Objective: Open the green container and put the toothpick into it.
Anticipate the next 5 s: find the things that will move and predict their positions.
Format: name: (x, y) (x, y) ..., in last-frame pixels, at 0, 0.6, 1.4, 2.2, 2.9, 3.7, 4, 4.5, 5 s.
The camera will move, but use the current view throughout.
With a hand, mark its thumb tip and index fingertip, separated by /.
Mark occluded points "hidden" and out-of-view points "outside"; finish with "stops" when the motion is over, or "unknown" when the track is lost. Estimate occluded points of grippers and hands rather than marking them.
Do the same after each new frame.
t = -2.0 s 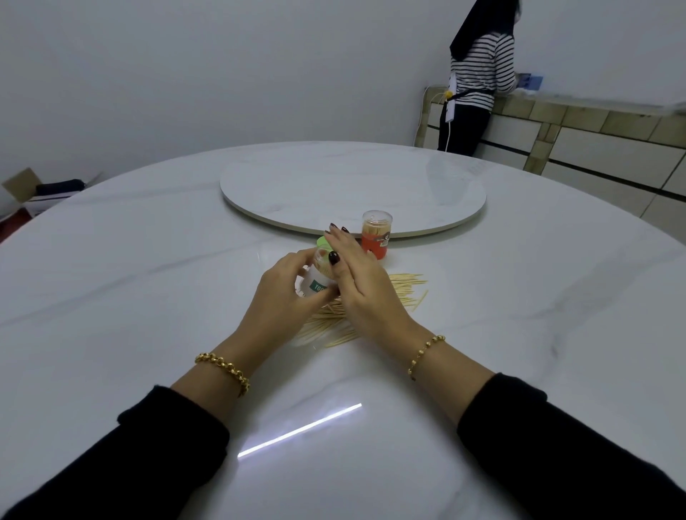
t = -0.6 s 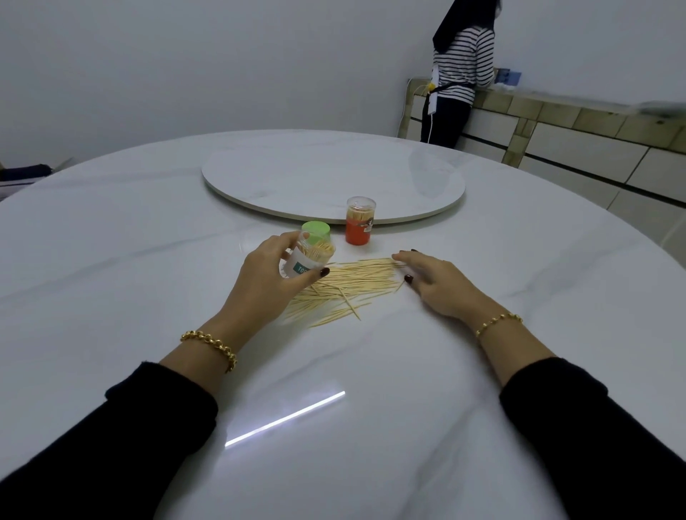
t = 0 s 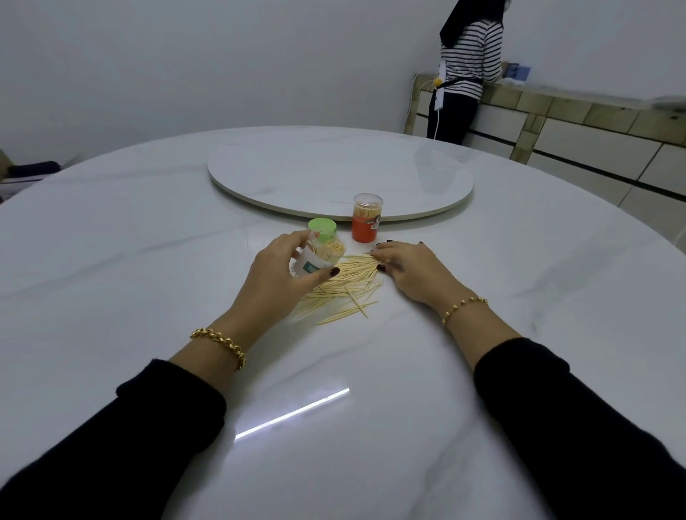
clear toothpick container with white and green label: (318, 255) (318, 256) (318, 257) (319, 259) (310, 257) (282, 244) (271, 242) (274, 240) (287, 243)
small bunch of toothpicks: (362, 261) (366, 254) (359, 224) (333, 247) hidden hidden hidden hidden hidden
left hand: (334, 266)/(317, 230) (334, 266)/(319, 231) (334, 268)/(316, 232) (335, 269)/(321, 233) (329, 264)/(316, 230) (301, 254)/(283, 223) (289, 248)/(267, 222) (292, 248)/(272, 220) (305, 255)/(287, 222)
right hand: (381, 261)/(369, 252) (385, 249)/(379, 250) (383, 225)/(371, 221) (359, 243)/(331, 217) (323, 240)/(321, 213) (342, 255)/(330, 239) (322, 257)/(314, 257) (321, 265)/(310, 268) (340, 271)/(328, 269)

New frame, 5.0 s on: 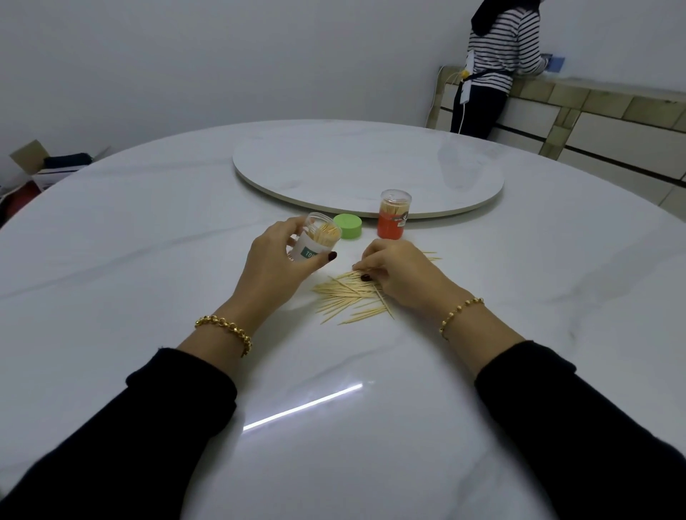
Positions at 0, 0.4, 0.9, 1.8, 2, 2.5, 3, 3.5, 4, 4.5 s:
clear toothpick container with white and green label: (314, 239) (318, 239) (337, 252) (343, 255) (341, 254) (336, 253) (350, 263) (359, 266) (352, 260) (353, 262)
small bunch of toothpicks: (364, 271) (367, 257) (394, 208) (361, 231) hidden hidden hidden hidden hidden hidden
left hand: (332, 251)/(314, 218) (335, 251)/(316, 218) (354, 263)/(336, 226) (364, 265)/(348, 229) (359, 263)/(349, 231) (360, 263)/(347, 237) (371, 276)/(364, 240) (376, 282)/(368, 241) (368, 277)/(355, 238) (369, 277)/(356, 239)
right hand: (366, 269)/(353, 266) (374, 256)/(367, 254) (391, 204)/(382, 206) (379, 208)/(366, 192) (359, 226)/(342, 202) (359, 241)/(337, 217) (388, 263)/(359, 249) (414, 246)/(385, 237) (414, 253)/(410, 243) (401, 260)/(400, 261)

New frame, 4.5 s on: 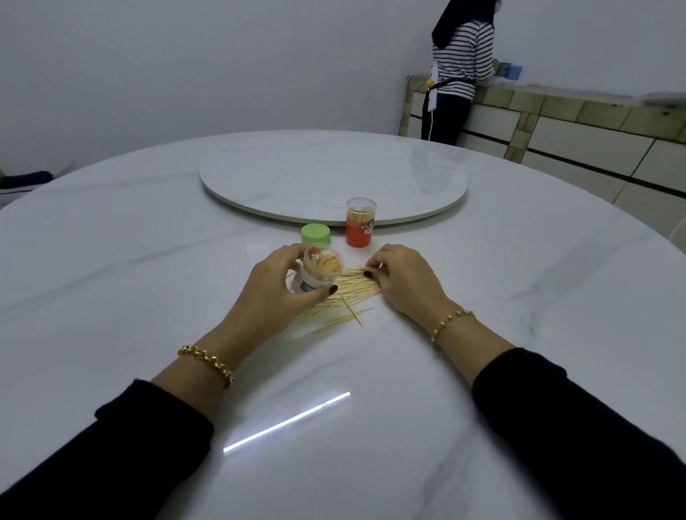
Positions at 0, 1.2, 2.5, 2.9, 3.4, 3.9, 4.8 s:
clear toothpick container with white and green label: (318, 271) (314, 270) (316, 271) (315, 270) (312, 280) (317, 266) (299, 259)
small bunch of toothpicks: (358, 270) (336, 247) (331, 258) (323, 260) hidden hidden hidden
left hand: (334, 286)/(320, 248) (333, 280)/(317, 243) (335, 282)/(321, 244) (332, 279)/(323, 245) (336, 292)/(336, 251) (336, 281)/(325, 244) (316, 271)/(299, 236)
right hand: (369, 266)/(369, 267) (367, 236)/(354, 237) (356, 202)/(343, 207) (337, 239)/(325, 226) (330, 243)/(326, 210) (348, 234)/(343, 204) (341, 239)/(330, 240)

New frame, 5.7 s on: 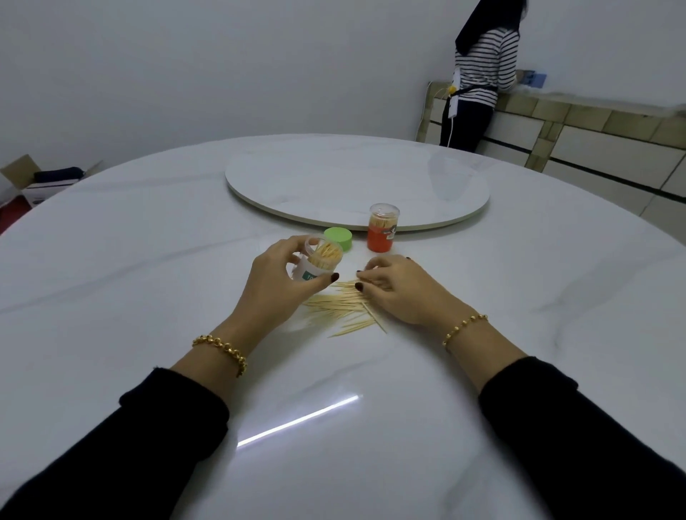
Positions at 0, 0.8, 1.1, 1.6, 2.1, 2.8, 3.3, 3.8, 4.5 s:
clear toothpick container with white and green label: (318, 262) (346, 270) (348, 269) (350, 280) (351, 282) (355, 282) (348, 275) stops
small bunch of toothpicks: hidden (382, 279) (397, 263) (370, 264) (362, 274) hidden hidden hidden hidden
left hand: (335, 274)/(321, 241) (363, 282)/(348, 250) (363, 281)/(348, 246) (369, 294)/(353, 250) (370, 295)/(355, 255) (375, 299)/(364, 257) (366, 287)/(353, 250) stops
right hand: (359, 281)/(356, 275) (399, 278)/(391, 281) (418, 267)/(405, 271) (411, 271)/(388, 255) (393, 281)/(357, 234) (377, 267)/(373, 228) (383, 263)/(381, 228) (378, 259)/(342, 246) (397, 290)/(390, 283)

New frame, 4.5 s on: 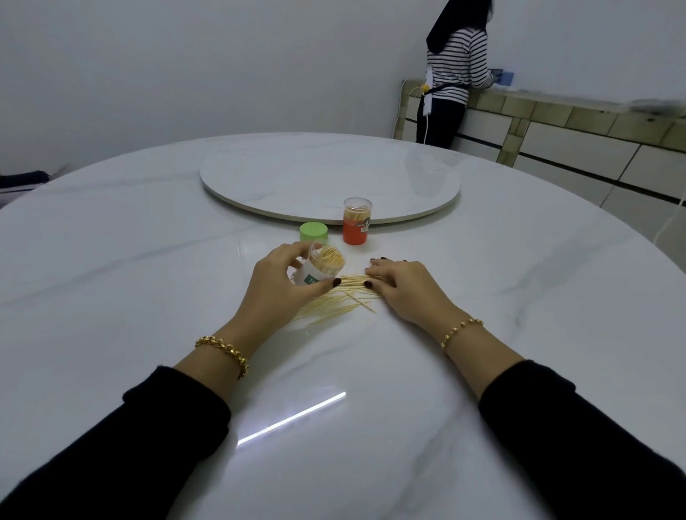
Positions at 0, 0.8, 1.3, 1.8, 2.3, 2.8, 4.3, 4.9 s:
clear toothpick container with white and green label: (319, 266) (318, 265) (318, 265) (320, 267) (316, 268) (313, 263) stops
small bunch of toothpicks: (356, 280) (366, 244) (338, 254) (331, 251) (327, 254) (329, 247) hidden hidden
left hand: (337, 279)/(322, 243) (334, 278)/(316, 240) (334, 279)/(318, 239) (336, 279)/(318, 241) (333, 279)/(321, 242) (331, 271)/(312, 236) stops
right hand: (370, 279)/(365, 274) (386, 248)/(372, 249) (362, 252)/(354, 251) (361, 257)/(348, 250) (344, 262)/(325, 213) (347, 252)/(342, 221) (349, 248)/(324, 235) (349, 248)/(324, 239)

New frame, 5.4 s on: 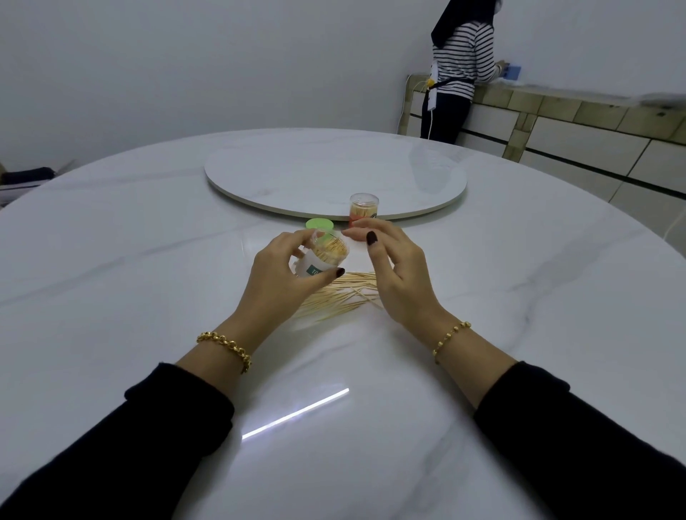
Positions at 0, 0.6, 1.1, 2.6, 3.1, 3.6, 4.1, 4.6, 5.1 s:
clear toothpick container with white and green label: (322, 256) (322, 260) (305, 255) (295, 253) (293, 251) (296, 254) (308, 261) (316, 262) (301, 256)
small bunch of toothpicks: hidden hidden hidden hidden (330, 268) (343, 252) (359, 234) (324, 240) hidden
left hand: (340, 268)/(321, 230) (340, 271)/(323, 235) (323, 263)/(306, 231) (312, 262)/(294, 230) (310, 262)/(292, 231) (314, 263)/(295, 231) (325, 270)/(306, 236) (333, 271)/(318, 240) (319, 262)/(311, 235)
right hand: (374, 234)/(348, 232) (408, 245)/(393, 249) (348, 275)/(345, 257) (342, 264)/(349, 275) (339, 267)/(344, 272) (353, 258)/(345, 261) (354, 214)/(345, 217) (324, 221)/(317, 220) (313, 239)/(301, 216)

